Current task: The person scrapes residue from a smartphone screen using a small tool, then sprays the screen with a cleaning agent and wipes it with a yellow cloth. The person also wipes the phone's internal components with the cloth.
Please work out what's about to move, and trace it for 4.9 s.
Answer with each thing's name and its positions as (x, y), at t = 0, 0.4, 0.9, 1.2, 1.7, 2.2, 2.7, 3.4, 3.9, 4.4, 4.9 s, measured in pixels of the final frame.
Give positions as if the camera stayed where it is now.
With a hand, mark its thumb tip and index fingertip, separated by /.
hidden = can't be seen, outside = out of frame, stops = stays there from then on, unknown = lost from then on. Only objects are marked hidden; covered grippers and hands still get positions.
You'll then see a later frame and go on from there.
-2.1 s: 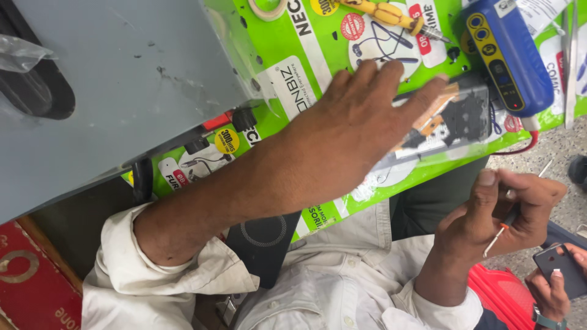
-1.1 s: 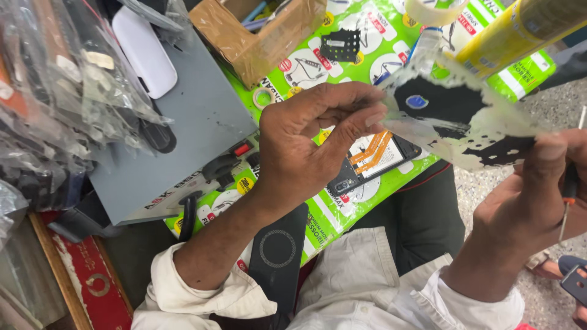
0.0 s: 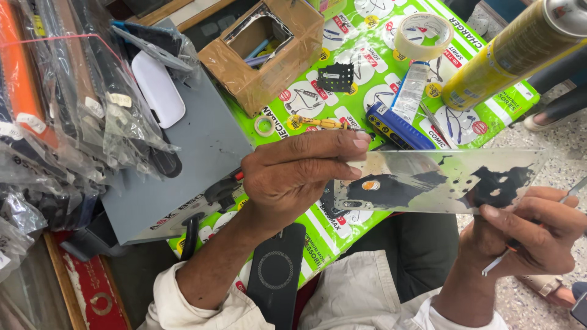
clear phone panel with black residue: (438, 182) (500, 146) (370, 134) (345, 123) (340, 117) (357, 119) (345, 110) (362, 108) (366, 109) (362, 108) (363, 105)
small orange-handled scraper tool: (521, 241) (508, 226) (410, 200) (401, 80) (385, 68) stops
yellow spray can: (512, 55) (512, 55) (512, 55) (512, 55) (512, 55) (512, 55) (512, 55) (525, 221) (424, 173) (414, 175) (432, 174)
left hand: (352, 165)/(354, 167) (378, 183)/(371, 170) (350, 126)/(372, 125) (332, 118)/(340, 123) (335, 111)/(338, 120) (335, 123)/(347, 114) (329, 116)/(334, 100) (345, 131)/(339, 96) (347, 128)/(341, 92) (345, 128)/(337, 92) (341, 121)/(335, 91)
right hand: (477, 205)/(489, 209) (480, 192)/(478, 205) (373, 184)/(381, 194) (394, 91)/(400, 79) (399, 68)/(395, 50) (375, 127)/(384, 103) unknown

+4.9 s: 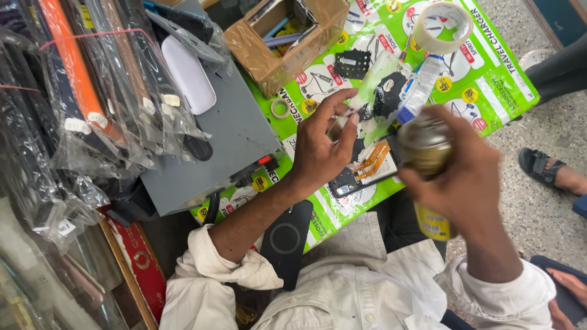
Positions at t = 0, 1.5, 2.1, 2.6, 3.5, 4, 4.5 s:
clear phone panel with black residue: (378, 106) (371, 103) (364, 117) (369, 122) (383, 122) (386, 128) (384, 129)
yellow spray can: (429, 174) (459, 93) stops
left hand: (356, 119)/(354, 90) (354, 120)/(346, 107) (355, 113)/(359, 114) (359, 123)/(363, 119) (356, 127)/(370, 117) (366, 136)/(369, 130) (366, 137)/(367, 131)

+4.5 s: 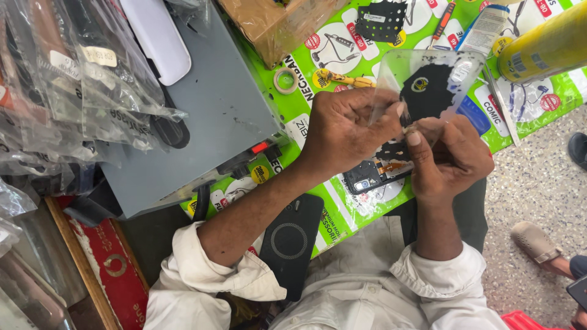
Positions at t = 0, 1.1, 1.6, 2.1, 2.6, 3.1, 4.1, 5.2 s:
clear phone panel with black residue: (422, 106) (421, 115) (463, 149) (473, 158) (493, 181) (489, 174) (473, 172) (449, 154)
left hand: (397, 116)/(400, 108) (403, 114)/(411, 117) (413, 162)/(425, 153) (427, 164)/(447, 139) (436, 191)/(462, 162) (430, 187)/(449, 157) (429, 181)/(434, 165) (411, 150)/(426, 151)
right hand: (414, 128)/(421, 123) (426, 145)/(430, 134) (454, 184)/(473, 175) (455, 176)/(480, 159) (455, 180)/(467, 173) (450, 173)/(461, 162) (460, 189)/(468, 166) (455, 183)/(513, 128)

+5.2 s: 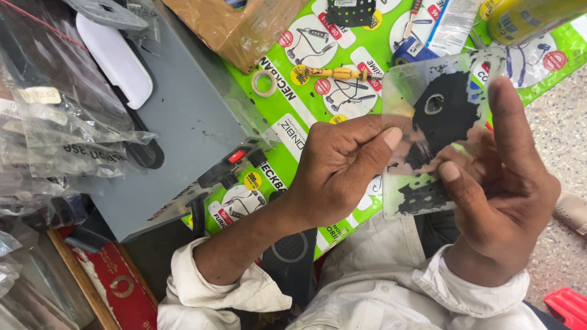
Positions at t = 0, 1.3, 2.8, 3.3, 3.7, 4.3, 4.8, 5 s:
clear phone panel with black residue: (436, 136) (411, 111) (426, 88) (431, 96) (417, 90) (413, 90) outside outside
left hand: (391, 136)/(410, 135) (385, 105)/(396, 107) (380, 96)/(393, 61) (380, 97)/(380, 61) (378, 94)/(381, 59) (370, 91)/(360, 60) (322, 71)/(310, 42) (328, 76)/(319, 55)
right hand: (448, 165)/(505, 97) (425, 157)/(464, 92) (480, 96)/(535, 86) (469, 104)/(509, 109) (465, 101)/(493, 112) (451, 103)/(480, 109) unknown

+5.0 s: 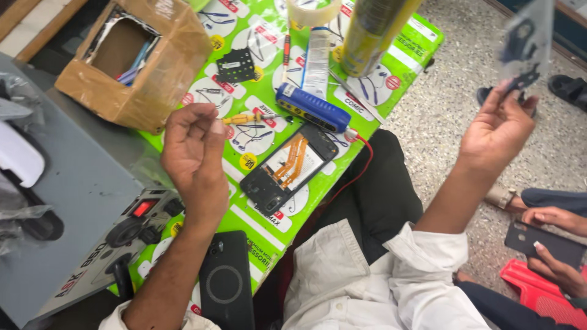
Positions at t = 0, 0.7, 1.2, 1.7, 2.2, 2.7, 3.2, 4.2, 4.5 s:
clear phone panel with black residue: (525, 50) (529, 58) (295, 122) (298, 123) (299, 124) (296, 124) (317, 103) (245, 113) (242, 113)
left hand: (219, 124)/(207, 109) (227, 130)/(224, 120) (244, 123)/(265, 107) (254, 126)/(263, 111) (253, 131)/(273, 116) (256, 130)/(271, 117) (216, 111)/(207, 89) (196, 111)/(257, 119) (178, 121)/(254, 94)
right hand: (528, 74)/(549, 74) (556, 105)/(569, 102) (349, 120)/(371, 120) (350, 120)/(371, 122) (352, 124)/(373, 128) (346, 125)/(366, 129) (353, 124)/(380, 130) (281, 181)/(284, 182) (282, 168)/(287, 178)

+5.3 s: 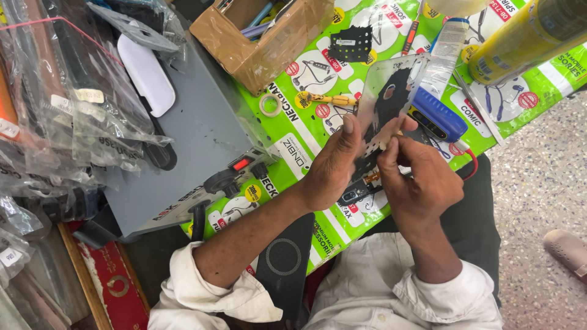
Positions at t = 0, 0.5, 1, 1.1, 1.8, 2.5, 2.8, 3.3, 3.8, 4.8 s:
clear phone panel with black residue: (385, 110) (350, 101) (395, 139) (398, 147) (401, 161) (404, 159) (320, 87) (339, 101) (257, 88) (305, 98)
blue electric tool with red cable: (433, 112) (433, 112) (433, 112) (433, 112) (433, 112) (433, 112) (433, 112) (433, 112) (433, 112) (509, 115)
left hand: (348, 118)/(400, 116) (307, 101)/(377, 92) (384, 151)/(413, 148) (388, 160)/(415, 156) (395, 176)/(417, 177) (389, 168)/(410, 168) (290, 86)/(351, 77) (316, 122)/(361, 89) (282, 97)/(290, 79) (339, 104)/(318, 86)
right hand: (391, 139)/(399, 139) (529, 130)/(509, 146) (430, 151)/(442, 130) (423, 152)/(433, 136) (461, 142)/(454, 138) (480, 128)/(463, 141) (451, 125)/(448, 121) (377, 155)/(384, 151) unknown

